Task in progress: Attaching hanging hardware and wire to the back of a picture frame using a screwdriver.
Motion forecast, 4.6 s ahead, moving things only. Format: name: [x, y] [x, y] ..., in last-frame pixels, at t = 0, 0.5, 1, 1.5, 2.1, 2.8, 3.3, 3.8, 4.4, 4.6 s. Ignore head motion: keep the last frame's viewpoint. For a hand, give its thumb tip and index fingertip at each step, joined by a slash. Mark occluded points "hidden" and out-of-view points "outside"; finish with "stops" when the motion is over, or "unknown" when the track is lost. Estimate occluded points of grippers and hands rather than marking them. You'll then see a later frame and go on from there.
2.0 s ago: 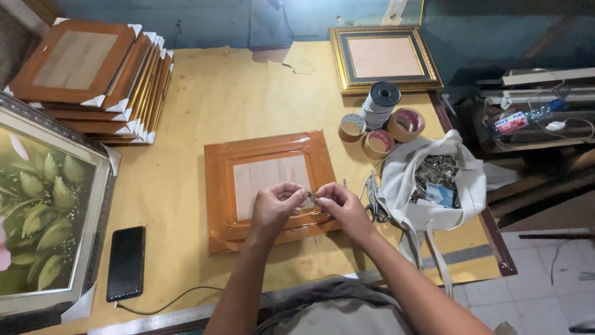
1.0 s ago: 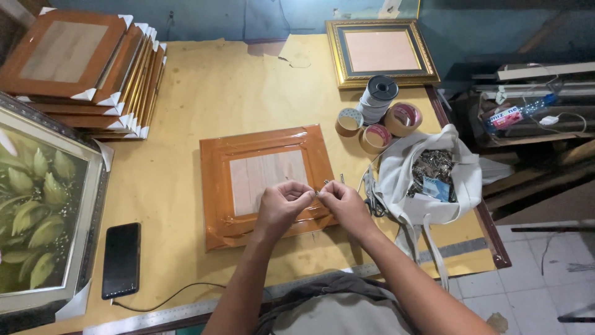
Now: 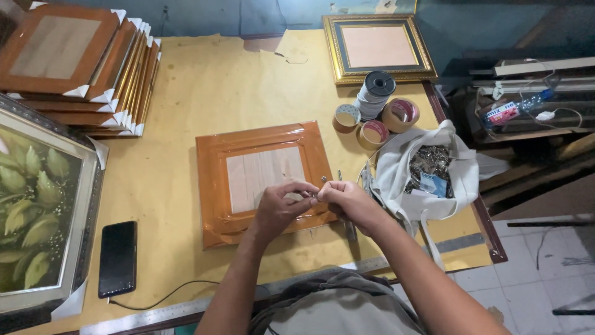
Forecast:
small metal ring hanger: [314, 195] [312, 189] [313, 188] [314, 189] [317, 187] [321, 192] [322, 192] stops
left hand: [317, 199]/[317, 187] [314, 198]/[310, 181] [307, 189]/[309, 191] [308, 189]/[309, 191] [312, 188]/[314, 189] [316, 192]/[317, 194] [317, 193]/[318, 194] [331, 205]/[322, 196] [319, 191]/[319, 194] [318, 190]/[319, 193]
right hand: [319, 195]/[323, 201] [319, 191]/[324, 195] [328, 183]/[319, 185] [320, 194]/[313, 187] [324, 188]/[326, 176] [322, 193]/[328, 179] [322, 197]/[337, 184] [323, 196]/[344, 183] [324, 196]/[337, 185] [322, 195]/[328, 179]

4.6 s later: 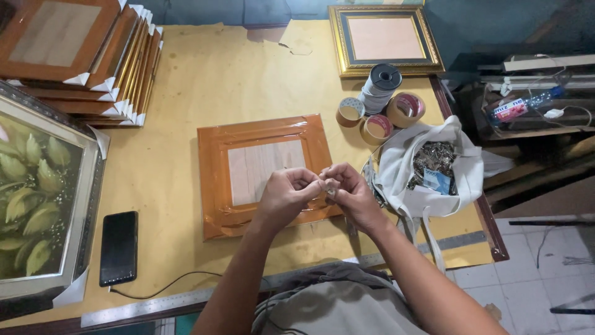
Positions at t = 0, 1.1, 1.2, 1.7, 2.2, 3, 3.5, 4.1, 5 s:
small metal ring hanger: [328, 185] [319, 180] [320, 180] [319, 185] [314, 179] [317, 188] [320, 189] stops
small metal screw: [331, 187] [324, 180] [323, 180] [321, 180] [320, 179] hidden hidden hidden hidden
left hand: [321, 186]/[321, 188] [315, 180]/[314, 185] [313, 182]/[313, 185] [314, 185]/[314, 192] [307, 180]/[308, 185] [312, 188]/[312, 191] [319, 191]/[316, 192] [324, 188]/[319, 193] [324, 186]/[325, 187]
right hand: [325, 190]/[331, 175] [319, 189]/[328, 176] [325, 181]/[327, 179] [323, 185]/[332, 191] [332, 178]/[324, 174] [324, 192]/[321, 179] [326, 194]/[321, 179] [326, 193]/[337, 183] [327, 189]/[346, 183]

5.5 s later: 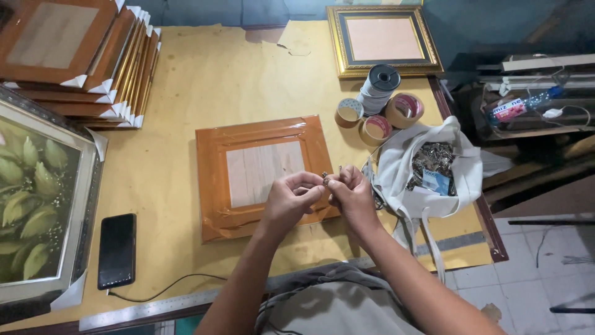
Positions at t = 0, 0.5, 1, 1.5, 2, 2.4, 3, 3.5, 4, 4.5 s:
small metal ring hanger: [325, 182] [317, 185] [278, 184] [269, 187] [267, 185] [268, 184] [272, 182] [272, 188] [271, 193] [277, 193]
small metal screw: [328, 181] [320, 184] [370, 175] [445, 162] hidden hidden hidden hidden hidden hidden
small metal screw: hidden hidden hidden hidden hidden hidden [449, 153] [310, 189] [273, 194] [279, 193]
left hand: [323, 190]/[323, 185] [317, 187]/[319, 184] [277, 189]/[275, 184] [268, 188]/[267, 185] [267, 185]/[266, 185] [267, 184]/[265, 185] [271, 184]/[269, 181] [269, 191]/[271, 188] [270, 196]/[270, 193] [276, 195]/[276, 191]
right hand: [328, 182]/[347, 181] [323, 187]/[338, 185] [369, 177]/[372, 175] [448, 166]/[444, 163] [444, 159]/[432, 157] [442, 157]/[432, 157] [452, 155]/[453, 155] [313, 196]/[310, 192] [275, 197]/[274, 190] [280, 198]/[278, 193]

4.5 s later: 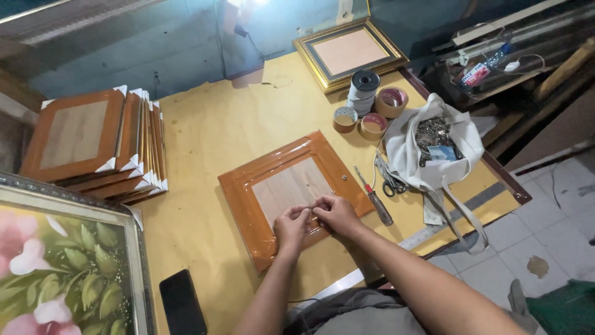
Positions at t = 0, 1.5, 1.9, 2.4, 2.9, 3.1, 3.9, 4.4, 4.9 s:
right hand: [314, 212]/[311, 208] [316, 204]/[312, 201] [315, 203]/[313, 200] [317, 200]/[313, 201] [315, 197]/[313, 205] [314, 204]/[314, 203] [314, 198]/[315, 209] [315, 203]/[314, 204] [313, 203]/[314, 205]

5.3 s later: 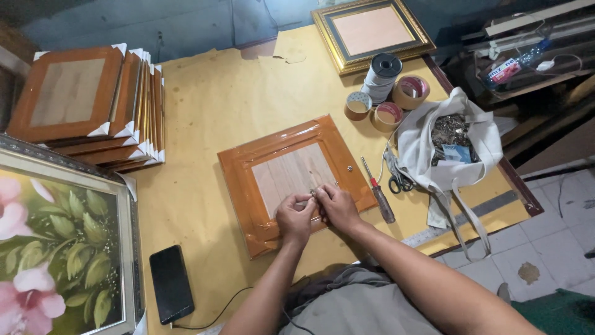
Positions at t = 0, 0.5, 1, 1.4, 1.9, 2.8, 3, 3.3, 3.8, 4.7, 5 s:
orange-brown taped picture frame: [295, 180] [295, 180] [295, 180] [295, 180] [295, 180] [295, 180] [296, 182] [306, 172] stops
screwdriver with red and dark handle: [377, 189] [377, 189] [377, 189] [377, 189] [377, 189] [378, 190] [383, 190] [381, 178] [309, 219] [294, 218] [293, 219]
small metal ring hanger: [313, 194] [313, 193] [313, 194] [312, 194] [313, 193] [245, 205] [248, 208] [266, 208] [256, 209] [266, 210] [265, 211]
small metal screw: [314, 193] [314, 192] [314, 193] [313, 193] [314, 192] [245, 205] [248, 208] [266, 208] [256, 209] [267, 210] [266, 211]
left hand: [313, 200]/[311, 194] [313, 200]/[311, 194] [312, 201]/[310, 195] [313, 201]/[311, 196] [312, 202]/[310, 197] [246, 209]/[244, 204] [249, 211]/[245, 207] [268, 213]/[265, 208] [256, 214]/[254, 208] [265, 216]/[263, 211] [264, 217]/[263, 212]
right hand: [318, 189]/[316, 200] [318, 189]/[315, 201] [316, 190]/[315, 201] [316, 195]/[315, 200] [317, 194]/[317, 199] [376, 202]/[384, 189] [379, 198]/[385, 194] [376, 180]/[376, 186] [313, 223]/[313, 228] [306, 224]/[296, 214] [308, 224]/[296, 215]

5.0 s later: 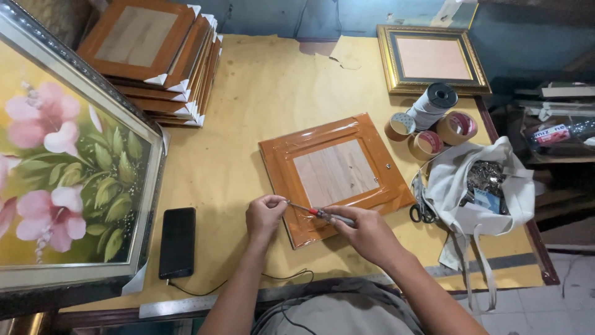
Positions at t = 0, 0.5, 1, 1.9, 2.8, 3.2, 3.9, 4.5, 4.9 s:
screwdriver with red and dark handle: [321, 214] [322, 213] [324, 210] [323, 220] [304, 196] [302, 193] stops
right hand: [333, 224]/[323, 212] [335, 221]/[326, 209] [341, 222]/[332, 209] [342, 236]/[320, 222] [310, 200]/[302, 201] [310, 191]/[301, 198] [294, 193]/[303, 195] [314, 199]/[309, 201] [301, 185]/[310, 191]

